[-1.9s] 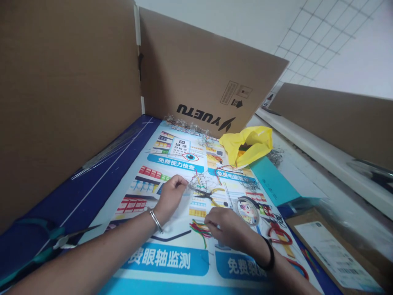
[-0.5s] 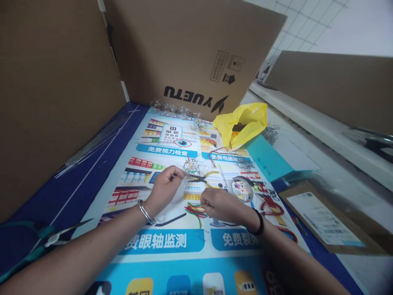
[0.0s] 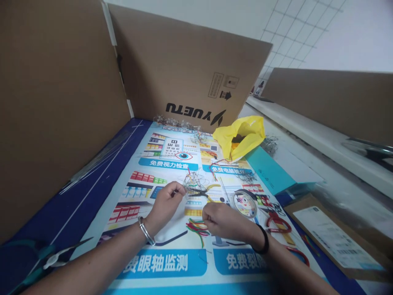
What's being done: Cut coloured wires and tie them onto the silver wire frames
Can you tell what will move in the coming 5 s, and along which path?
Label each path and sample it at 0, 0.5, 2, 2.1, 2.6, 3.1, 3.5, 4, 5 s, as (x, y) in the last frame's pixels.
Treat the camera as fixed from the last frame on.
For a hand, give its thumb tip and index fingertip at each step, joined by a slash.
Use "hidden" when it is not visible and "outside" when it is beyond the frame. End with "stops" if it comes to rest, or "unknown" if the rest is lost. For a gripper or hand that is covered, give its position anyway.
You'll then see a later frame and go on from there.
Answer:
short red wire piece: hidden hidden hidden hidden hidden (201, 221) (210, 217) (209, 221) (203, 208)
left hand: (181, 194)/(184, 196) (183, 195)/(185, 199) (192, 219)/(193, 225) (191, 219)/(194, 224) (193, 219)/(196, 222) (195, 222)/(196, 225) (194, 225)/(196, 226) (209, 230)/(209, 217) (193, 204)/(193, 210)
right hand: (210, 220)/(208, 224) (210, 217)/(208, 222) (208, 218)/(204, 219) (208, 217)/(204, 219) (208, 218)/(209, 222) (212, 218)/(211, 223) (227, 210)/(221, 216) (220, 216)/(214, 219) (212, 204)/(209, 210)

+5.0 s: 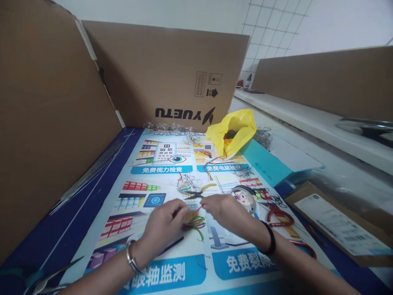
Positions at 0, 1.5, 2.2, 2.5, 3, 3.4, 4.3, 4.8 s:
silver wire frame with coloured ties: (187, 185) (190, 177) (186, 177) (186, 176) (185, 176) (185, 176) (188, 175) (189, 179)
short red wire piece: (197, 211) (201, 171) (201, 171) (200, 171) (196, 172) (201, 167) (198, 172) (202, 169)
left hand: (186, 208)/(187, 214) (181, 178)/(180, 175) (179, 177)/(176, 175) (180, 177)/(176, 176) (179, 178)/(177, 175) (178, 176)/(175, 174) (184, 181)/(180, 179) (181, 180)/(179, 179)
right hand: (206, 205)/(205, 211) (204, 171)/(208, 177) (206, 174)/(207, 176) (205, 176)/(205, 177) (200, 174)/(199, 175) (205, 170)/(207, 175) (201, 172)/(204, 178) (206, 170)/(208, 175)

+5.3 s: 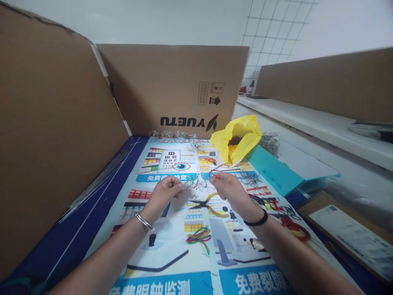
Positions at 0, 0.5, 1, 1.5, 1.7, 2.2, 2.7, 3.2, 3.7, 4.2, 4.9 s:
silver wire frame with coloured ties: (192, 187) (191, 185) (191, 186) (195, 183) (197, 182) (202, 178) (198, 179) (196, 178) stops
left hand: (184, 184)/(180, 185) (182, 184)/(180, 189) (182, 183)/(182, 191) (189, 186)/(189, 191) (195, 187)/(195, 190) (201, 183)/(202, 184) (196, 185)/(197, 189) (193, 185)/(195, 188) (193, 186)/(195, 188) (193, 187)/(196, 189) (194, 187)/(196, 192)
right hand: (210, 178)/(215, 184) (208, 180)/(215, 187) (209, 179)/(216, 187) (205, 183)/(207, 187) (204, 185)/(204, 187) (203, 190)/(196, 187) (202, 190)/(194, 181) (207, 187)/(198, 183) (204, 185)/(197, 185) (201, 187)/(198, 185) (203, 189)/(203, 193)

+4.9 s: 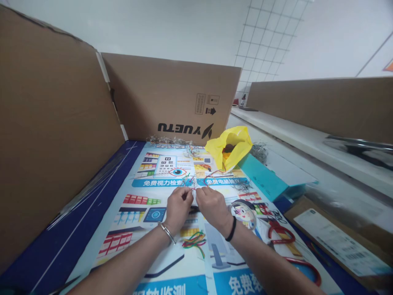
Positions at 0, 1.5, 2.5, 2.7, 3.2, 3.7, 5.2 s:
left hand: (191, 192)/(193, 197) (189, 198)/(197, 195) (179, 191)/(188, 192) (183, 189)/(189, 190) (187, 188)/(191, 187) (194, 188)/(195, 192) (191, 187)/(192, 189)
right hand: (199, 194)/(199, 198) (202, 193)/(198, 195) (200, 184)/(200, 188) (200, 184)/(201, 188) (199, 184)/(198, 189) (193, 190)/(192, 193) (197, 191)/(198, 197)

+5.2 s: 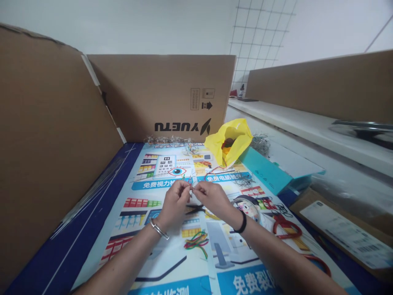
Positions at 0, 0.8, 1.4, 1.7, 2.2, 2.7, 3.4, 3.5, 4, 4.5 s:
silver wire frame with coloured ties: (192, 190) (192, 197) (193, 200) stops
left hand: (189, 187)/(190, 189) (191, 186)/(189, 190) (192, 190)/(190, 193) (191, 193)/(192, 196) (190, 195)/(193, 196) (191, 193)/(190, 193) (191, 194)/(192, 197) (191, 195)/(191, 198) (188, 195)/(189, 197) (188, 196)/(188, 198)

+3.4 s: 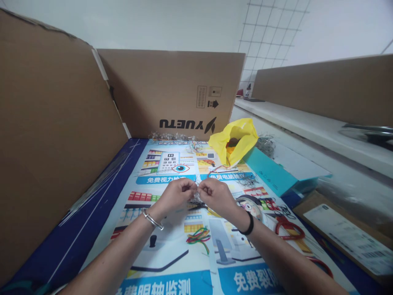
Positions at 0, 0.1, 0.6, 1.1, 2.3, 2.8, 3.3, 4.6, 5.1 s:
left hand: (195, 191)/(196, 193) (195, 191)/(195, 195) (193, 191)/(193, 193) (192, 192)/(192, 194) (190, 190)/(193, 193) (191, 187)/(194, 191) stops
right hand: (203, 191)/(202, 195) (203, 191)/(201, 195) (202, 188)/(196, 188) (198, 190)/(195, 191) (200, 188)/(194, 186) (199, 188)/(191, 184) (201, 188)/(196, 190) (201, 193)/(199, 197) (199, 189)/(194, 191)

